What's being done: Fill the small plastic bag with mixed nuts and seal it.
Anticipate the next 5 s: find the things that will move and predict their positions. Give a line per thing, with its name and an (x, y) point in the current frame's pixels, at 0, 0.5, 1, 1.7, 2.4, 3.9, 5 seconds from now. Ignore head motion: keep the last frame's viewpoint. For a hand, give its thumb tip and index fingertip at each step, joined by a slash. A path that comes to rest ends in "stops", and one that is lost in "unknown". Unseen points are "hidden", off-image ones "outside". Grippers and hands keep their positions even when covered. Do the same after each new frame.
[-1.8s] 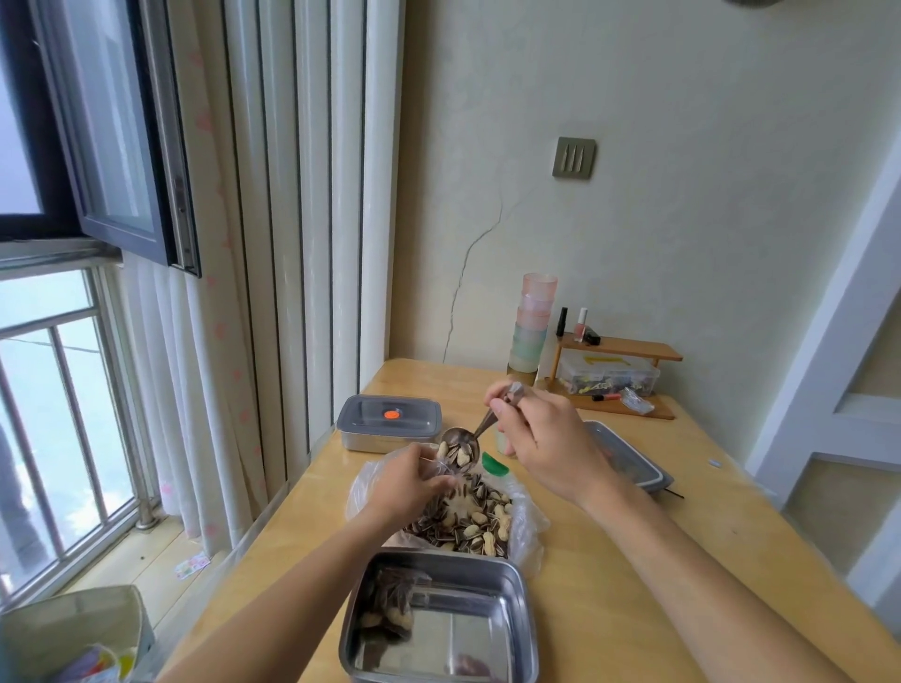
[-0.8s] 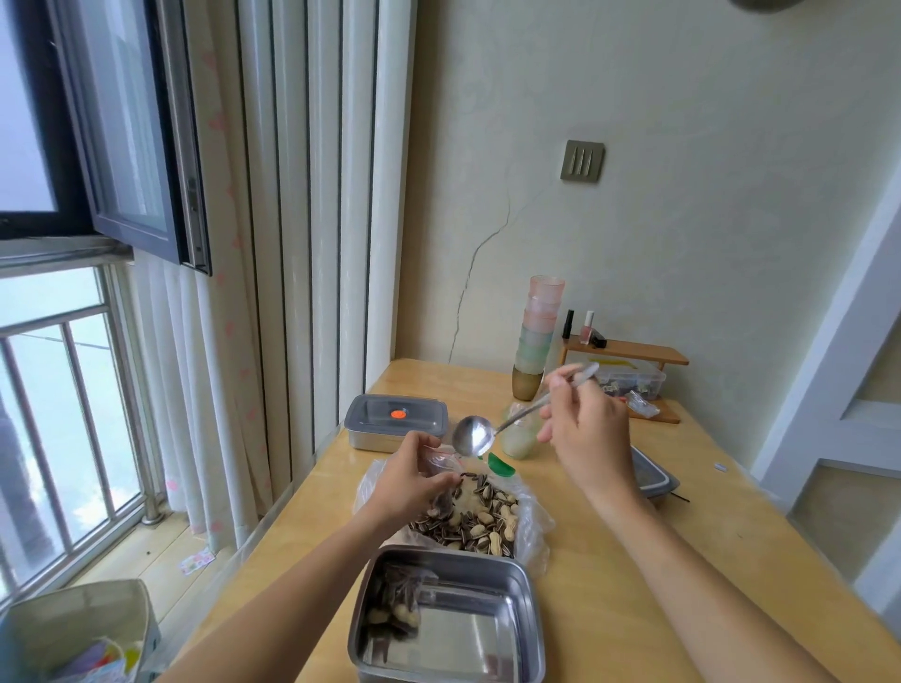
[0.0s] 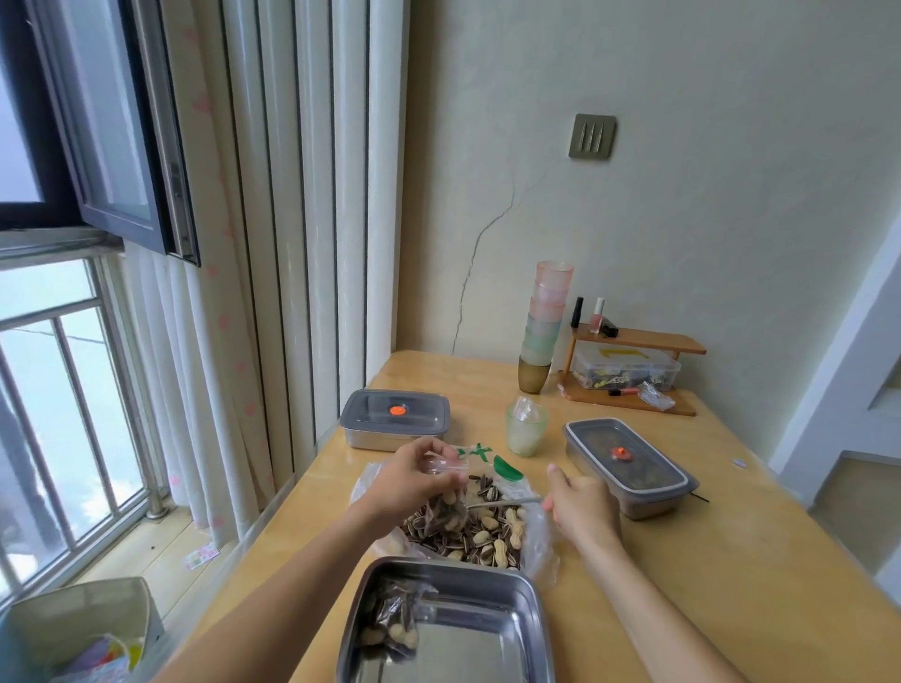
metal spoon: (501, 503) (501, 498) (511, 500) (491, 497) (523, 491) (474, 441) (500, 504)
small clear zip bag: (443, 486) (444, 489) (440, 488) (412, 477) (419, 479) (423, 483) (445, 477)
left hand: (465, 478)/(452, 467) (462, 491)/(449, 460) (458, 484)/(437, 439) (423, 475)/(406, 430) (427, 484)/(405, 431) (440, 481)/(426, 455) (461, 470)/(455, 454)
right hand: (552, 466)/(540, 509) (568, 485)/(560, 495) (578, 486)/(575, 490) (515, 423)/(509, 439) (600, 440)/(573, 452) (518, 401)/(501, 404) (538, 454)/(532, 487)

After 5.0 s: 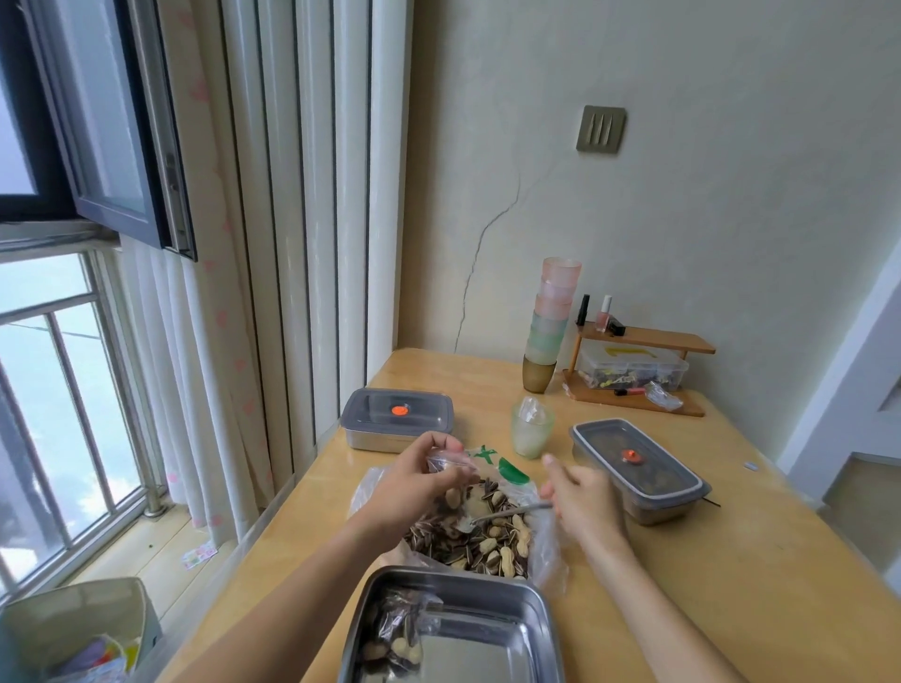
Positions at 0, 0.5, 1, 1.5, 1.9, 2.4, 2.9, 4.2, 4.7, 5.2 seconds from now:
metal spoon: (510, 513) (550, 467) stops
small clear zip bag: (450, 482) (464, 490) (467, 493) (466, 507) (468, 496) (470, 484) (455, 479) (444, 485) stops
left hand: (467, 474)/(460, 457) (453, 446)/(459, 440) (439, 441)/(463, 457) (472, 483)/(470, 465) (457, 465)/(454, 474) (468, 464)/(465, 469) (447, 446)/(456, 460) (456, 455)/(463, 466) stops
right hand: (546, 458)/(540, 492) (484, 464)/(489, 470) (489, 467)/(488, 469) (485, 477)/(488, 482) (487, 470)/(489, 465) (489, 458)/(482, 460) (479, 461)/(471, 463) (468, 475)/(469, 479) stops

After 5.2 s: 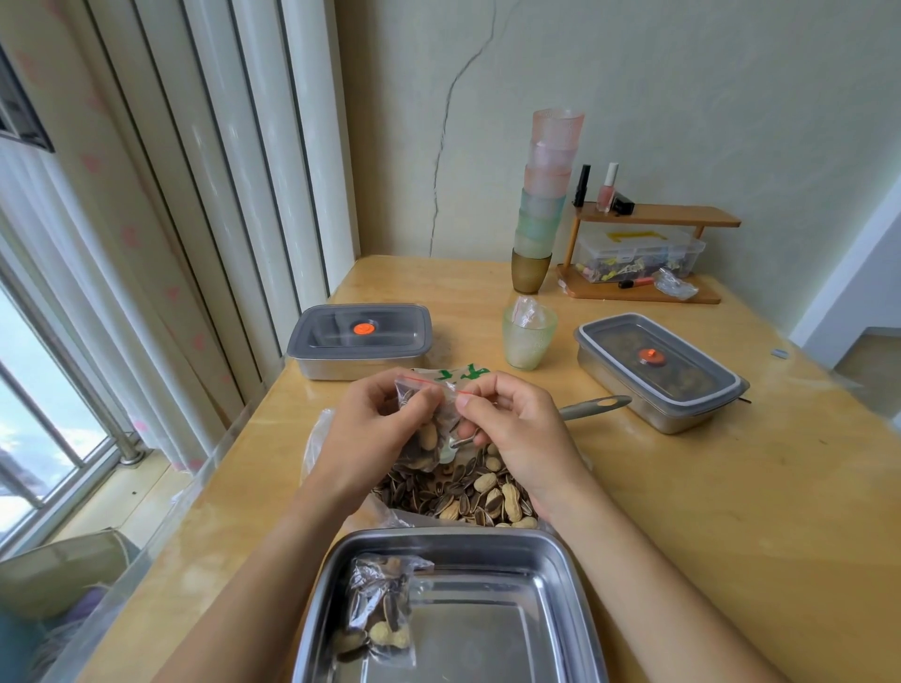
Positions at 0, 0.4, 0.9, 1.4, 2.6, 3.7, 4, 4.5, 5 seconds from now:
small clear zip bag: (427, 424) (427, 423) (433, 425) (432, 425) (451, 427) (455, 436) (454, 440) (453, 432) (454, 421)
left hand: (433, 388)/(445, 397) (434, 384)/(443, 400) (439, 393)/(452, 399) (438, 393)/(449, 398) (435, 392)/(437, 398) (444, 402)/(445, 404) stops
right hand: (459, 400)/(456, 407) (457, 401)/(453, 406) (457, 401)/(454, 406) (455, 403)/(456, 406) (466, 395)/(464, 406) (456, 404)/(462, 407) (457, 407)/(458, 407) (463, 401)/(468, 407) (478, 389)/(478, 396)

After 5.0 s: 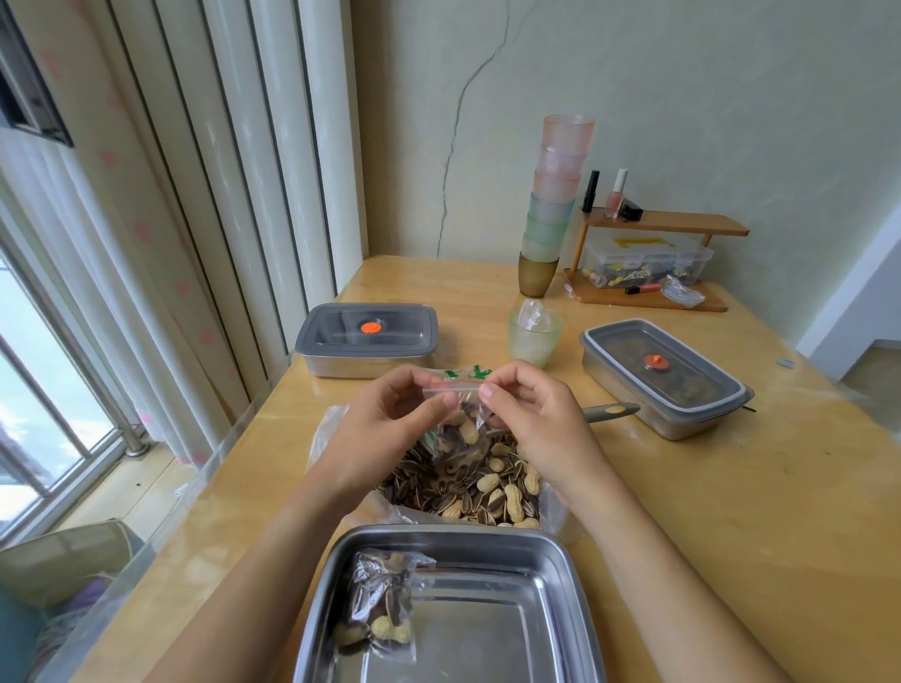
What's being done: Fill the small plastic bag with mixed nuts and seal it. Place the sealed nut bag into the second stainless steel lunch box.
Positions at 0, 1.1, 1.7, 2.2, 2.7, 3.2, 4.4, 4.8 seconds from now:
small clear zip bag: (458, 421) (449, 452) (459, 605) (445, 602) stops
small clear zip bag: (534, 317) (534, 317) (534, 317) (534, 317) (534, 317) (534, 318) (464, 410) (459, 416)
left hand: (453, 400)/(450, 396) (460, 446)/(460, 427) (404, 521)/(437, 511) (419, 523)/(440, 522) (361, 422)/(375, 423) (371, 437)/(394, 421) (469, 397)/(468, 404) (429, 396)/(434, 413)
right hand: (484, 390)/(483, 397) (449, 471)/(460, 447) (439, 646)/(463, 559) (443, 661)/(459, 564) (562, 367)/(549, 375) (548, 304)/(537, 295) (469, 403)/(468, 401) (486, 392)/(480, 391)

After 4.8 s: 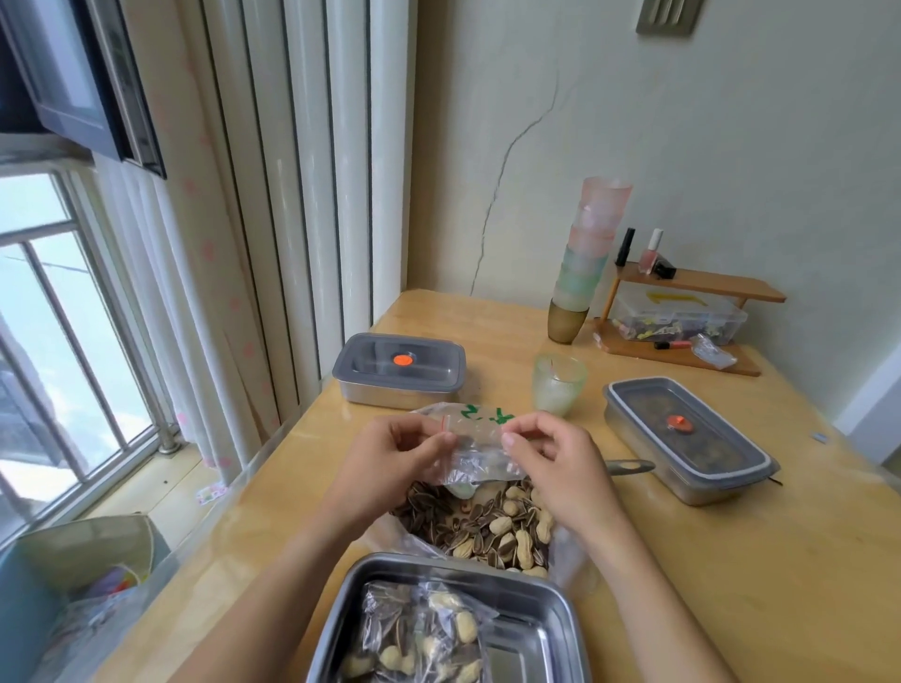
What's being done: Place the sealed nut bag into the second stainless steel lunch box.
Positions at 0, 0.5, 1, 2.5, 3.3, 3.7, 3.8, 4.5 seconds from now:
small clear zip bag: (479, 456) (462, 447) (450, 450) (462, 464) (464, 465) (464, 454) (460, 456) (445, 455)
left hand: (452, 434)/(455, 451) (453, 439)/(449, 446) (451, 436)/(449, 445) (462, 474)/(452, 474) (482, 506)/(490, 418) (489, 486)/(479, 426) (488, 485)/(481, 427) (469, 480)/(463, 432)
right hand: (506, 436)/(500, 435) (481, 445)/(478, 446) (459, 453)/(453, 451) (461, 473)/(476, 471) (486, 455)/(484, 452) (491, 428)/(487, 438) (481, 433)/(471, 441) (485, 455)/(465, 434)

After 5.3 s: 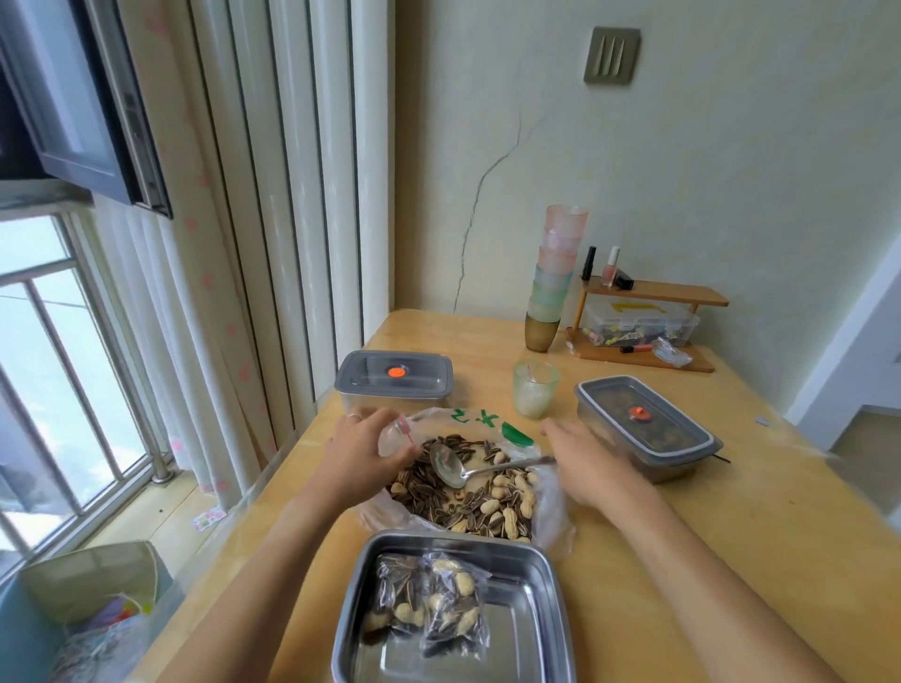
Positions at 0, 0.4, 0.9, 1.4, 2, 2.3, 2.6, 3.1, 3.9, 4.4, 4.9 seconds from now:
metal spoon: (496, 468) (495, 468) (485, 441) (515, 441) (514, 456) (524, 457) (524, 449) (539, 444) (504, 401) (484, 401) (487, 400)
small clear zip bag: (397, 437) (379, 445) (382, 444) (387, 435) (435, 399) (397, 436) (432, 454) (450, 461) (456, 433) stops
large plastic bag of mixed nuts: (462, 487) (462, 487) (462, 487) (467, 491) (485, 488) (468, 484) stops
left hand: (417, 445)/(404, 421) (394, 454)/(384, 436) (382, 462)/(379, 434) (390, 454)/(387, 421) (436, 417)/(433, 380) (393, 459)/(384, 428) (426, 467)/(431, 435) (466, 477)/(436, 442) (481, 440)/(449, 438) (473, 435)/(446, 421) (476, 437)/(451, 427)
right hand: (566, 462)/(540, 427) (569, 460)/(545, 441) (542, 407)/(544, 398) (558, 365)/(550, 391) (547, 390)/(533, 414) (565, 401)/(550, 420) (560, 393)/(548, 409) (598, 387)/(583, 405) (534, 358)/(525, 373) (509, 363)/(498, 363) (514, 361)/(502, 361)

